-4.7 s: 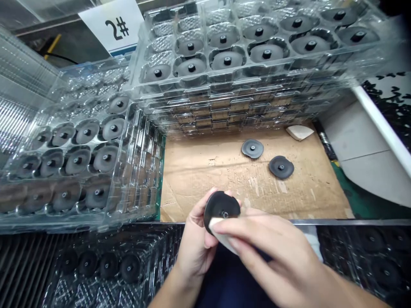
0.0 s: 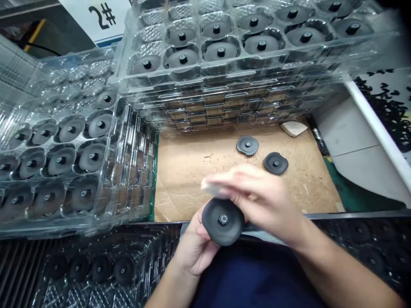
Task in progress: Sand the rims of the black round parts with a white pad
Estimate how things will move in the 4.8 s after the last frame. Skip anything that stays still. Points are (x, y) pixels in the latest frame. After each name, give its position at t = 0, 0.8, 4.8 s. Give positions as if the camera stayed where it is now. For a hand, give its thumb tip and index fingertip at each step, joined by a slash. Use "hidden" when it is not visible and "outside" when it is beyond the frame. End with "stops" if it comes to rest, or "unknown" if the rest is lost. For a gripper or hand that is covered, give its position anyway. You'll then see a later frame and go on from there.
black round plastic part: hidden (205, 210) (227, 231)
white triangular sanding pad: (217, 190) (241, 211) (220, 191)
right hand: (224, 196)/(205, 194) (242, 209)/(228, 207) unknown

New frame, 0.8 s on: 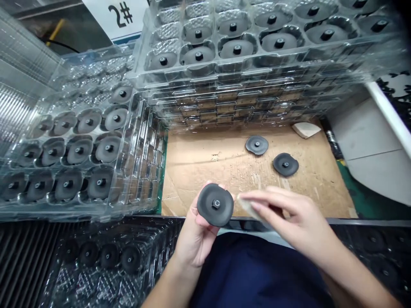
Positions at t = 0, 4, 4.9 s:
black round plastic part: (215, 204) (237, 226) (242, 235)
white triangular sanding pad: (250, 208) (230, 187) (230, 187)
left hand: (209, 216)/(211, 185) (249, 255)/(211, 179) (256, 273)/(222, 187)

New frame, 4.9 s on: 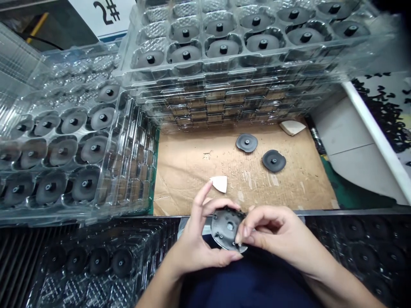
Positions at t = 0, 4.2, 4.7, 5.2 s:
black round plastic part: hidden hidden (362, 185) (248, 189)

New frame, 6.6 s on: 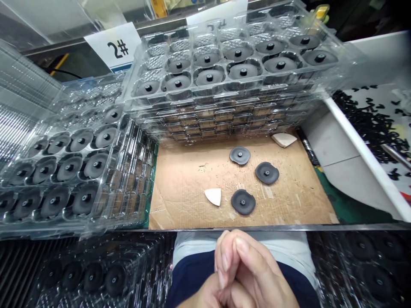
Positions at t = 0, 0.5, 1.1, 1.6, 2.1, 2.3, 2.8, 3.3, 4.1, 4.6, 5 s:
black round plastic part: (243, 202) (243, 202) (243, 202) (243, 202) (243, 202) (241, 216) (200, 232) (170, 218) (196, 227) (232, 238) (222, 231)
white triangular sanding pad: (214, 196) (214, 196) (214, 196) (214, 196) (214, 196) (214, 196) (214, 196) (208, 201) (198, 249) (230, 214) (213, 256)
left hand: (222, 283)/(236, 275) (233, 294)/(245, 254) (246, 215)/(249, 211) (231, 204)/(225, 193) (247, 214)/(235, 182) (243, 233)/(225, 193) (180, 253)/(194, 204) (150, 226)/(168, 206) (195, 241)/(198, 203) (231, 237)/(233, 205) unknown
right hand: (238, 237)/(230, 274) (244, 233)/(220, 237) (334, 220)/(350, 238) (321, 244)/(320, 273) (315, 285)/(305, 279) (268, 237)/(251, 233) (205, 223)/(204, 258) (206, 201)/(206, 196) (195, 239)/(177, 237) (257, 239)/(230, 235) (239, 247)/(212, 255)

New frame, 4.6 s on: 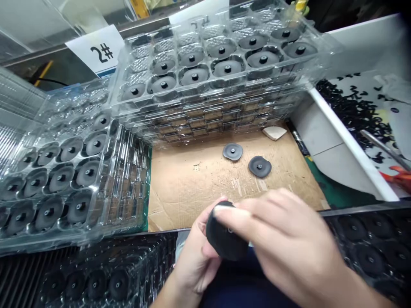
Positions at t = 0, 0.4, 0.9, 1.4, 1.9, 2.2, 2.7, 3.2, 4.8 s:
black round plastic part: (227, 233) (215, 226) (202, 219) (194, 221) (191, 217) (197, 217) (194, 232) (208, 239) hidden
white triangular sanding pad: (222, 210) (206, 251) (240, 205) (226, 210) (215, 209) (231, 208) (188, 213) hidden (180, 237)
right hand: (245, 231)/(221, 229) (227, 240)/(203, 250) (234, 207)/(224, 199) (223, 213)/(207, 203) (218, 209)/(205, 206) (233, 204)/(225, 200) (201, 225)/(186, 224) (211, 217)/(191, 226) (203, 227)/(178, 229)

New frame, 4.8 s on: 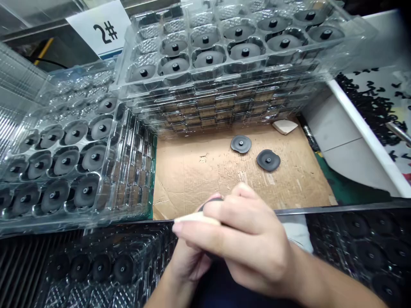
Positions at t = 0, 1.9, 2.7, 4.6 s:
black round plastic part: hidden hidden (205, 207) (213, 244)
white triangular sanding pad: (196, 220) (219, 178) (217, 200) hidden
right hand: (223, 210)/(194, 212) (230, 188)/(210, 189) (222, 200)/(206, 198) (208, 215)/(190, 218)

